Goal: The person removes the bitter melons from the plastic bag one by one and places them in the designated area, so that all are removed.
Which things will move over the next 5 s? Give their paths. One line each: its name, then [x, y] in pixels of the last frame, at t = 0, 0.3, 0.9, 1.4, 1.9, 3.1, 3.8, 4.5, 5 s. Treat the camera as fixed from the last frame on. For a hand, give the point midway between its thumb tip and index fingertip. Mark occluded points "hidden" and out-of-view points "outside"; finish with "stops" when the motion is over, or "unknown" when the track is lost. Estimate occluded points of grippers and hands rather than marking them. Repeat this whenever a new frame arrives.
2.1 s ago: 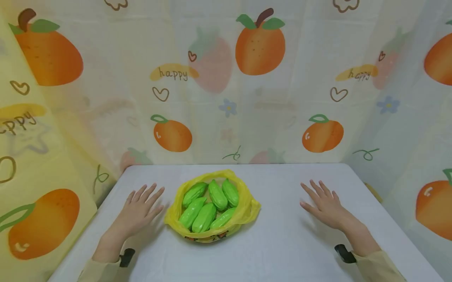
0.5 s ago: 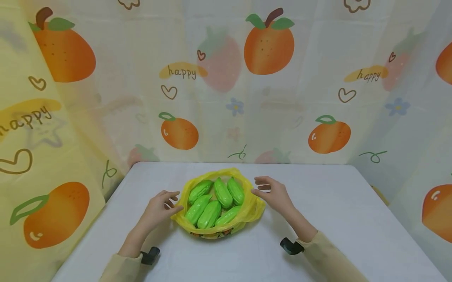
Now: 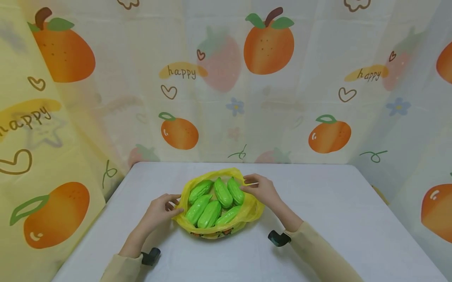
green bitter melon: [236, 191] [236, 191] [236, 191] [237, 192] [236, 192] [237, 191] [240, 186] [254, 180] [267, 179]
right hand: [238, 182] [234, 182] [233, 182] [235, 184] [234, 188] [234, 188] [238, 185] [253, 180] [266, 179]

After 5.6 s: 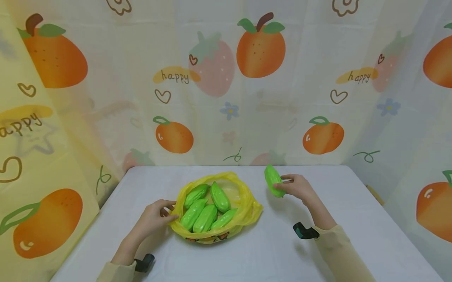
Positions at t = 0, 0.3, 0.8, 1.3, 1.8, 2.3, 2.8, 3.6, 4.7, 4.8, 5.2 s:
green bitter melon: [274, 182] [278, 183] [284, 184] [288, 187] [289, 190] [287, 192] stops
right hand: [273, 181] [276, 182] [282, 185] [287, 188] [288, 190] [286, 193] [287, 194] [286, 194] [289, 190] [289, 188] [282, 182]

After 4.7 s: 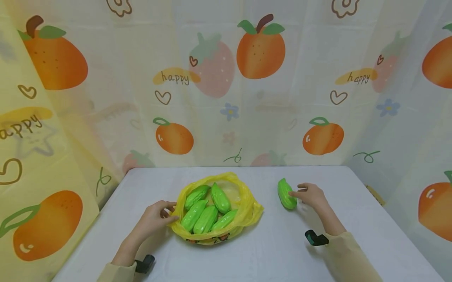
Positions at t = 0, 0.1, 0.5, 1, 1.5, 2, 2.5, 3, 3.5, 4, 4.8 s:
right hand: [290, 190] [290, 189] [282, 182] [262, 178] [243, 178] [228, 181] [219, 183] [217, 186] [217, 190] [217, 195] [218, 195]

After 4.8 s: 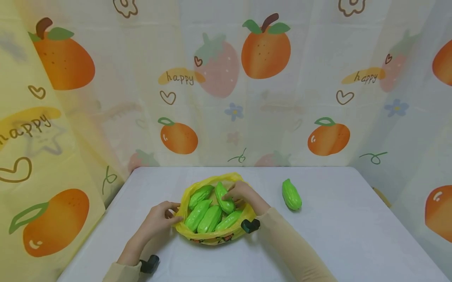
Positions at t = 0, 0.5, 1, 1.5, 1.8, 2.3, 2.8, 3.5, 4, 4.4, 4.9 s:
green bitter melon: [225, 198] [225, 196] [228, 191] [234, 187] [240, 185] [251, 181] [263, 178] [277, 179] [286, 180] [292, 183] [299, 186]
right hand: [222, 195] [223, 192] [226, 188] [232, 184] [237, 182] [249, 178] [260, 175] [274, 177] [283, 178] [290, 179] [296, 183]

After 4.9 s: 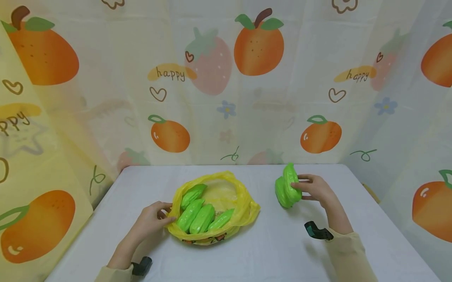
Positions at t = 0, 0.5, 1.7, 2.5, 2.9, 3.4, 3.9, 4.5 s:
green bitter melon: [292, 184] [299, 186] [306, 192] [303, 192] stops
right hand: [289, 181] [296, 184] [304, 189] [301, 189] stops

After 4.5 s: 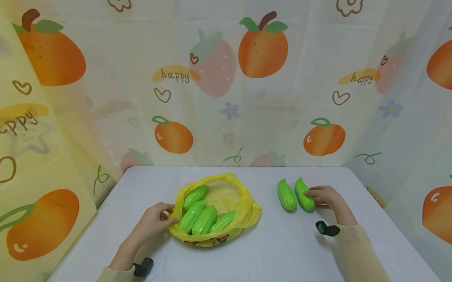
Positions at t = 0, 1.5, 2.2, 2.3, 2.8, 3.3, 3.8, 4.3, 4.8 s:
right hand: [302, 192] [300, 182] [280, 180] [277, 180] [259, 181] [242, 187] [225, 194] [226, 204] [232, 208]

